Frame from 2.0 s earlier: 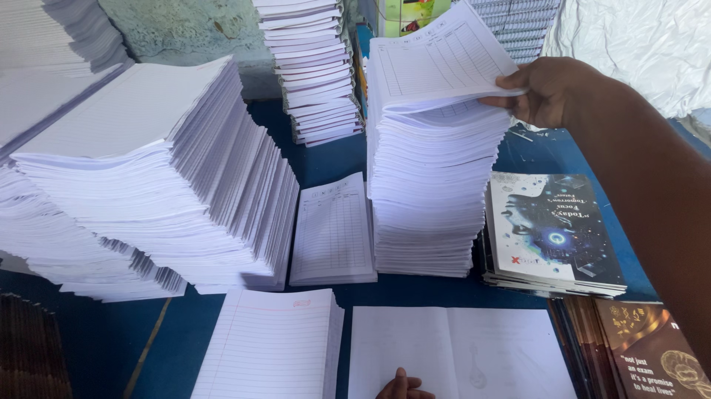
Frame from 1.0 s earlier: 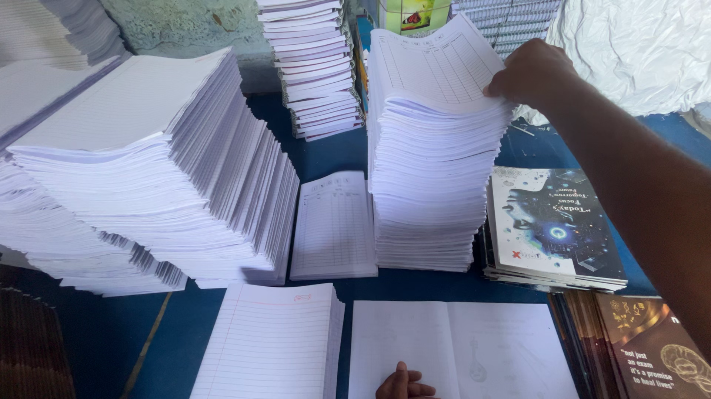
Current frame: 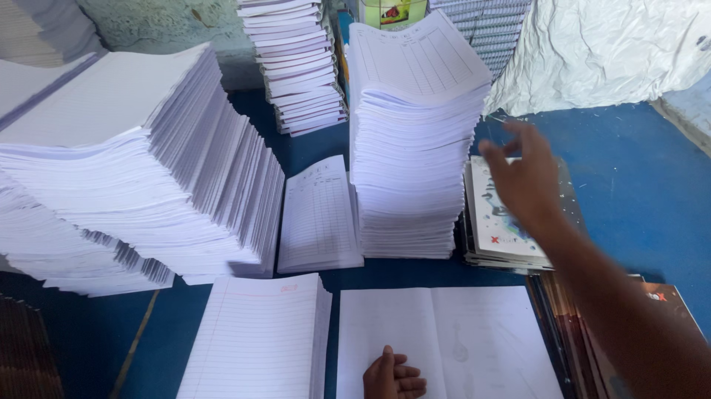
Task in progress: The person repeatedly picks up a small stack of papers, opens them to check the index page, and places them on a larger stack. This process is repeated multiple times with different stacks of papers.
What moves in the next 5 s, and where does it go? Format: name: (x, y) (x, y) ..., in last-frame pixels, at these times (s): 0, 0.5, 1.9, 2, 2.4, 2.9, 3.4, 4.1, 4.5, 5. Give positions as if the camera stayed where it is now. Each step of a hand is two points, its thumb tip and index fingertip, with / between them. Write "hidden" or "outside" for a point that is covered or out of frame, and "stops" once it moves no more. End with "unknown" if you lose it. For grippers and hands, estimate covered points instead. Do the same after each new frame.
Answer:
left hand: (381, 345)/(402, 358) (381, 342)/(403, 358) (388, 350)/(405, 360) (390, 353)/(404, 361) (398, 353)/(405, 357) (375, 327)/(332, 304) (380, 329)/(345, 304) (369, 310)/(369, 278) (377, 304)/(360, 284) (358, 325)/(329, 309)
right hand: (484, 149)/(505, 131) (465, 278)/(481, 261) (442, 368)/(457, 334) (441, 368)/(457, 335) (434, 373)/(458, 333) stops

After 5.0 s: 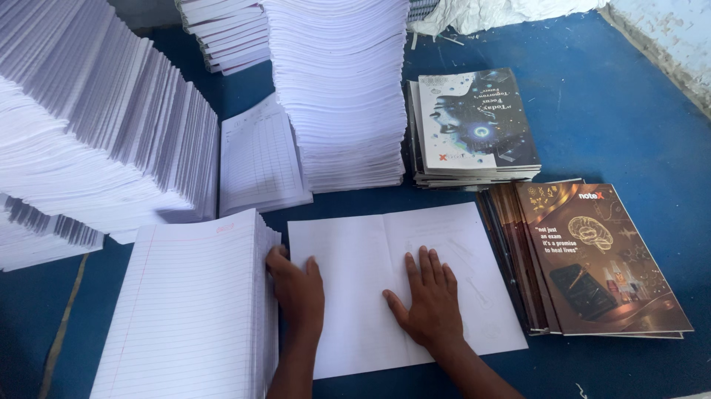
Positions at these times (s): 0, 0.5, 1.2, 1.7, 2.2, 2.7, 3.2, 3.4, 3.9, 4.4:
bunch of ruled pages: (182, 304) (182, 304) (182, 304) (182, 304) (182, 304) (181, 310) (221, 297) (223, 296) (261, 271) (381, 246)
left hand: (312, 258)/(280, 246) (316, 300)/(303, 276) (317, 302)/(299, 275) (319, 302)/(301, 275) (322, 282)/(309, 268) (325, 291)/(320, 279) (319, 288)/(309, 275) (316, 292)/(306, 279) (320, 294)/(308, 280) (316, 293)/(298, 282)
right hand: (388, 294)/(412, 255) (389, 294)/(412, 255) (389, 292)/(411, 254) (346, 246)/(359, 220) (257, 263)/(277, 246) (239, 290)/(255, 294) (273, 252)/(283, 248) (258, 275)/(277, 260) (290, 253)/(295, 228) (409, 231)/(405, 203)

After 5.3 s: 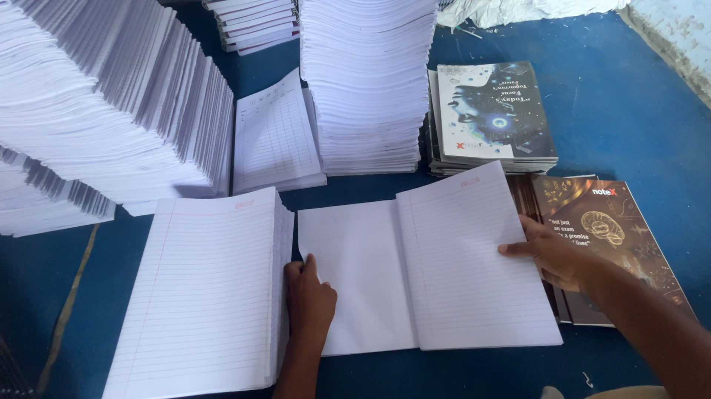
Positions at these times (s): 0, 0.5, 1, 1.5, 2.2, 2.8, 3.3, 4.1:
folded index sheet: (355, 279) (358, 277) (360, 277) (372, 274) (415, 274) (462, 266) (461, 266) (455, 270)
bunch of ruled pages: (472, 257) (467, 261) (467, 264) (460, 268) (472, 265) hidden hidden hidden
left hand: (325, 285)/(306, 257) (326, 285)/(308, 256) (326, 285)/(308, 256) (330, 274)/(319, 253) (391, 278)/(381, 261) (410, 292)/(394, 254) (410, 312)/(424, 289) (388, 277)/(383, 267)
right hand: (499, 247)/(506, 222) (490, 248)/(497, 225) (492, 250)/(500, 228) (485, 254)/(490, 246) (484, 256)/(494, 248) (489, 253)/(490, 248) (487, 224)/(489, 238) (473, 255)/(475, 252)

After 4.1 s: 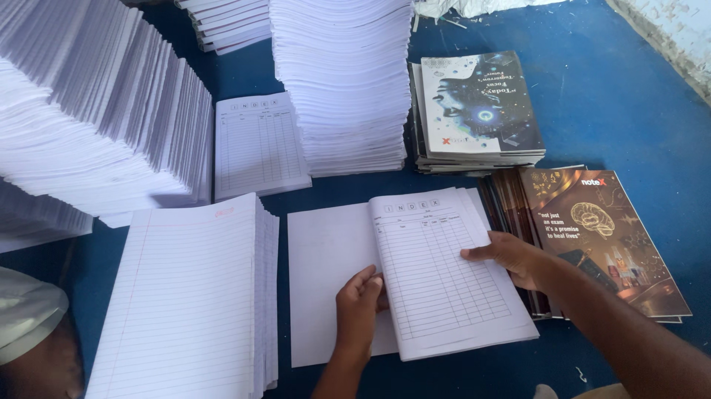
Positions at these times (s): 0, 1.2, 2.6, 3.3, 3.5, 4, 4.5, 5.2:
folded index sheet: (442, 272) (419, 220) (417, 229) (417, 229) (417, 229) (416, 228) (417, 234) (400, 236)
left hand: (376, 279)/(372, 269) (356, 258)/(357, 247) (365, 263)/(364, 255) (368, 263)/(364, 253) (368, 262)/(365, 254) (369, 262)/(365, 254) (369, 266)/(369, 254) (358, 257)/(360, 253)
right hand: (461, 253)/(464, 250) (445, 233)/(440, 222) (437, 246)/(437, 225) (438, 246)/(437, 222) (438, 245)/(439, 222) (437, 245)/(436, 222) (437, 248)/(437, 220) (437, 233)/(437, 226)

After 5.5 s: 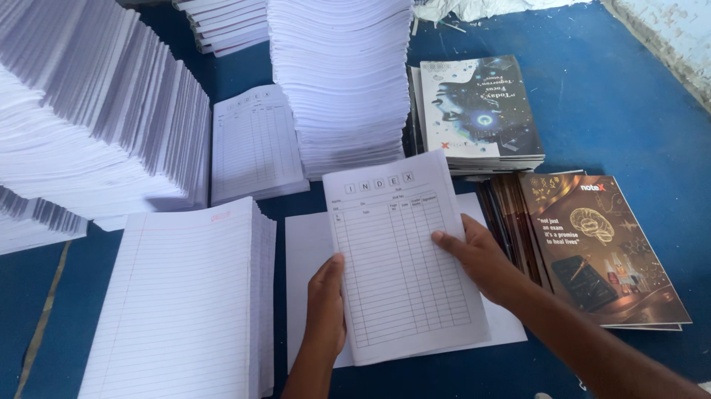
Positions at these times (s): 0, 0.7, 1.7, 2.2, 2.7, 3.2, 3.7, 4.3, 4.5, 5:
folded index sheet: (403, 258) (400, 277) (397, 273) (387, 271) (387, 272) (386, 267) (395, 260) (431, 207) (433, 166) outside
left hand: (338, 258)/(359, 259) (356, 276)/(365, 278) (352, 284)/(360, 284) (344, 283)/(353, 282) (347, 284)/(352, 280) (347, 279)/(353, 277) (328, 280)/(328, 266) (356, 301)/(331, 257) (357, 301)/(332, 258) (360, 304)/(335, 262)
right hand: (436, 236)/(435, 237) (424, 261)/(427, 254) (428, 261)/(438, 259) (423, 287)/(423, 294) (431, 308)/(433, 306) (437, 315)/(442, 301) (452, 311)/(456, 296) (516, 269)/(494, 258) (539, 231)/(519, 229) (583, 28)/(552, 48)

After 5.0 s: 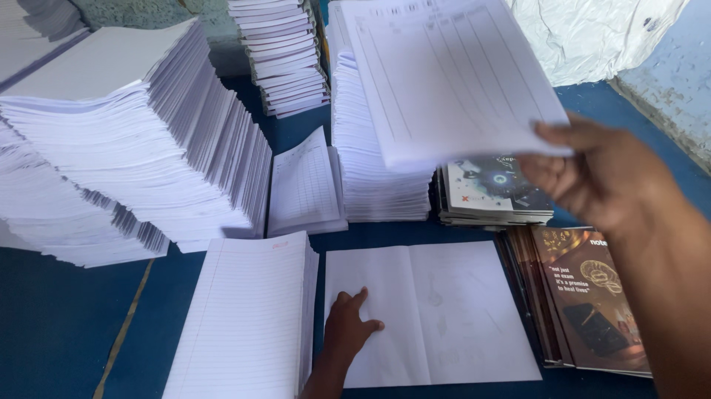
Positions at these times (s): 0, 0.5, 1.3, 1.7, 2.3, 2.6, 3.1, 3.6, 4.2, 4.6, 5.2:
folded index sheet: (453, 78) (415, 6) (394, 10) (391, 21) (383, 32) (381, 32) (377, 31) (382, 28) stops
right hand: (550, 121)/(535, 129) (487, 7)/(475, 6) (448, 3)/(443, 11) (441, 21)/(439, 28) (426, 34)/(435, 35) (428, 43)/(439, 27) (400, 55)/(389, 55) (400, 65)/(389, 65) (411, 92)/(394, 73) (434, 187)/(416, 162) (416, 316)/(415, 279)

